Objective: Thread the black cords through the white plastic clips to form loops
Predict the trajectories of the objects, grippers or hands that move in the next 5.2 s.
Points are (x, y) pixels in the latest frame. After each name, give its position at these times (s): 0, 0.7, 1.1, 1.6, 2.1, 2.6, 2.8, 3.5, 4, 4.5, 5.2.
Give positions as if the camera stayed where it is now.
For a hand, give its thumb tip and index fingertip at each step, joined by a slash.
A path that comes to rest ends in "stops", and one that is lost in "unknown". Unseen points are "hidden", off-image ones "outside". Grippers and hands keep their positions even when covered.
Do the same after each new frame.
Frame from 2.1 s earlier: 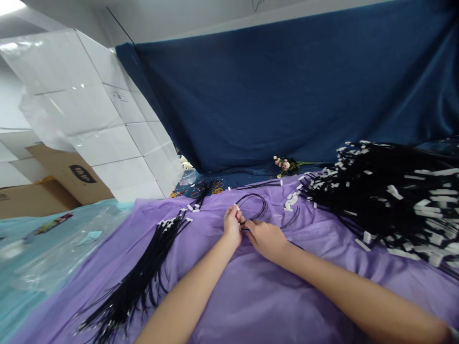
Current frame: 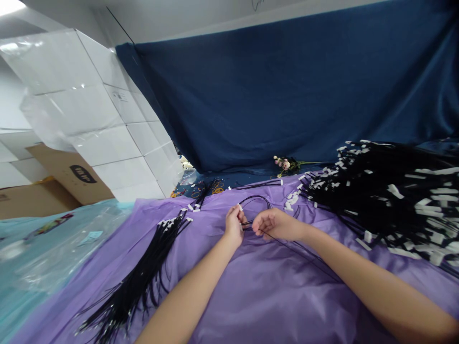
black cord bundle with white clips: (255, 210) (254, 213) (257, 214) (257, 214) (259, 214) (260, 217) stops
left hand: (242, 203)/(239, 210) (242, 201)/(240, 209) (242, 202)/(240, 209) (242, 202)/(241, 209) (244, 203)/(242, 209) (247, 204)/(244, 212) (250, 204)/(248, 211) stops
right hand: (264, 242)/(255, 230) (261, 207)/(263, 200) (281, 185)/(286, 185) (294, 179)/(293, 182) (286, 182)/(288, 186) (264, 199)/(273, 209) (261, 202)/(270, 210) (258, 208)/(263, 212) (257, 210)/(262, 214) (259, 212)/(264, 216) (261, 213)/(264, 217)

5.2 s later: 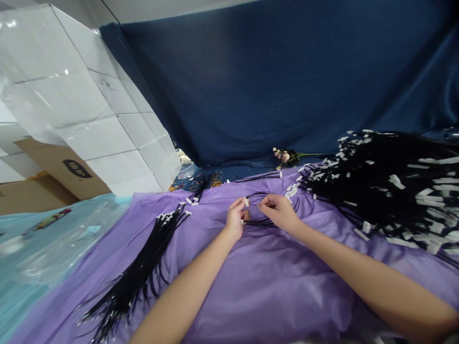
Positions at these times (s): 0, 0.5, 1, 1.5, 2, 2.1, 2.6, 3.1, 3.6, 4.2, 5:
black cord bundle with white clips: (256, 211) (257, 211) (257, 211) (257, 211) (258, 211) (258, 212) (257, 214) (256, 216) (256, 218) (255, 216) (246, 199)
left hand: (248, 198)/(248, 202) (248, 198)/(248, 202) (248, 198)/(248, 202) (247, 197)/(247, 201) (248, 197)/(246, 201) (249, 198)/(247, 201) (250, 199)/(250, 205) (253, 201)/(252, 207) (253, 202)/(252, 208) (251, 200)/(250, 204) (231, 194)/(234, 200)
right hand: (259, 205)/(262, 209) (259, 206)/(262, 210) (260, 205)/(262, 209) (258, 203)/(261, 209) (259, 200)/(265, 209) (259, 199)/(265, 209) (259, 206)/(258, 204) (258, 207)/(256, 209) (257, 209)/(256, 212) (258, 209)/(254, 207) (249, 220)/(247, 213)

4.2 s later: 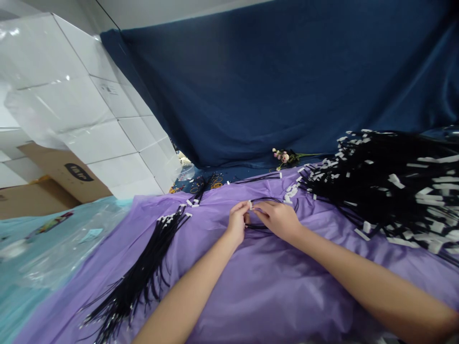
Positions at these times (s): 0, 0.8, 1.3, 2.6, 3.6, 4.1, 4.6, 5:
black cord bundle with white clips: (255, 217) (246, 201) (249, 203) (258, 206) (255, 212) (254, 213) (250, 209) (250, 210)
left hand: (251, 202)/(250, 205) (231, 196)/(234, 202) (235, 198)/(238, 202) stops
right hand: (258, 210)/(254, 208) (249, 221)/(248, 214) (248, 222)/(238, 221) (243, 222)/(251, 227) (240, 230)/(242, 236) (240, 229)/(243, 236) (244, 229)/(249, 234) (248, 227)/(251, 233)

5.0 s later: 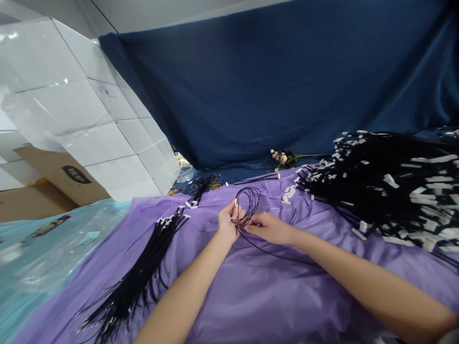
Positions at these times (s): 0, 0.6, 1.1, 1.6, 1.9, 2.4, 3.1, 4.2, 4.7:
right hand: (246, 228)/(249, 234) (246, 227)/(250, 235) (243, 221)/(245, 224) (259, 205)/(261, 205) (266, 199)/(265, 198) (273, 208)/(270, 207) (275, 229)/(268, 229) (254, 209)/(251, 211) (261, 209)/(256, 212)

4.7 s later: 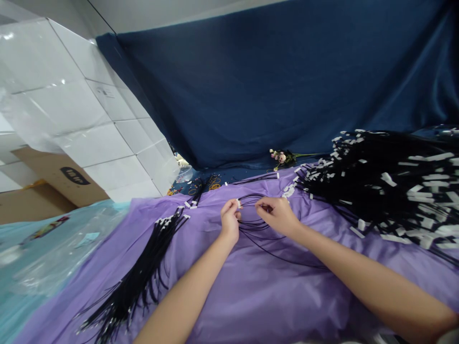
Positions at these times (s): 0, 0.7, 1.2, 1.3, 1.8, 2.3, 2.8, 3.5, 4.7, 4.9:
black cord bundle with white clips: (252, 216) (252, 218) (256, 227) (256, 227) (256, 227) (258, 230) (259, 232) (259, 231) (252, 211) (253, 212)
left hand: (240, 200)/(239, 205) (242, 202)/(242, 205) (250, 206)/(249, 210) (250, 206)/(250, 211) (250, 206)/(249, 211) (251, 206)/(249, 213) (252, 204)/(250, 213) (248, 202)/(247, 211) (237, 203)/(236, 208) (240, 202)/(238, 208)
right hand: (259, 209)/(255, 212) (258, 210)/(254, 211) (253, 214)/(252, 215) (253, 214)/(252, 215) (254, 214)/(254, 216) (257, 216)/(255, 218) (257, 217)/(254, 218) (254, 214)/(255, 217) (248, 226)/(246, 228) (249, 225)/(247, 228)

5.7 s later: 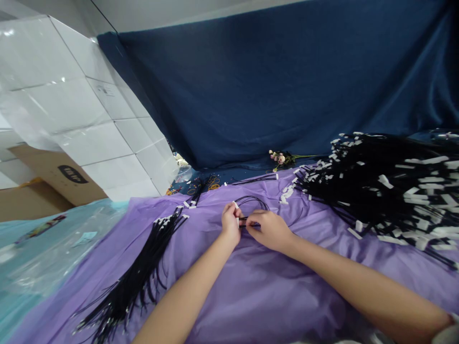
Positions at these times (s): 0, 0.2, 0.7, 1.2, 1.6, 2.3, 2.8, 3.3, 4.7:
black cord bundle with white clips: (251, 209) (248, 208) (241, 203) (243, 203) (244, 204) (247, 207) (252, 209) (254, 211) (256, 213)
left hand: (237, 201)/(234, 207) (233, 201)/(230, 207) (224, 199)/(222, 206) (225, 200)/(224, 205) (226, 200)/(225, 206) (231, 198)/(229, 205) (237, 198)/(234, 204) (238, 198)/(238, 202) (243, 198)/(243, 202)
right hand: (251, 226)/(248, 229) (250, 225)/(247, 228) (249, 228)/(246, 232) (246, 222)/(250, 233) (248, 221)/(247, 227) (269, 189)/(267, 193) (286, 169)/(281, 177) (257, 205)/(259, 209) (257, 205)/(264, 210)

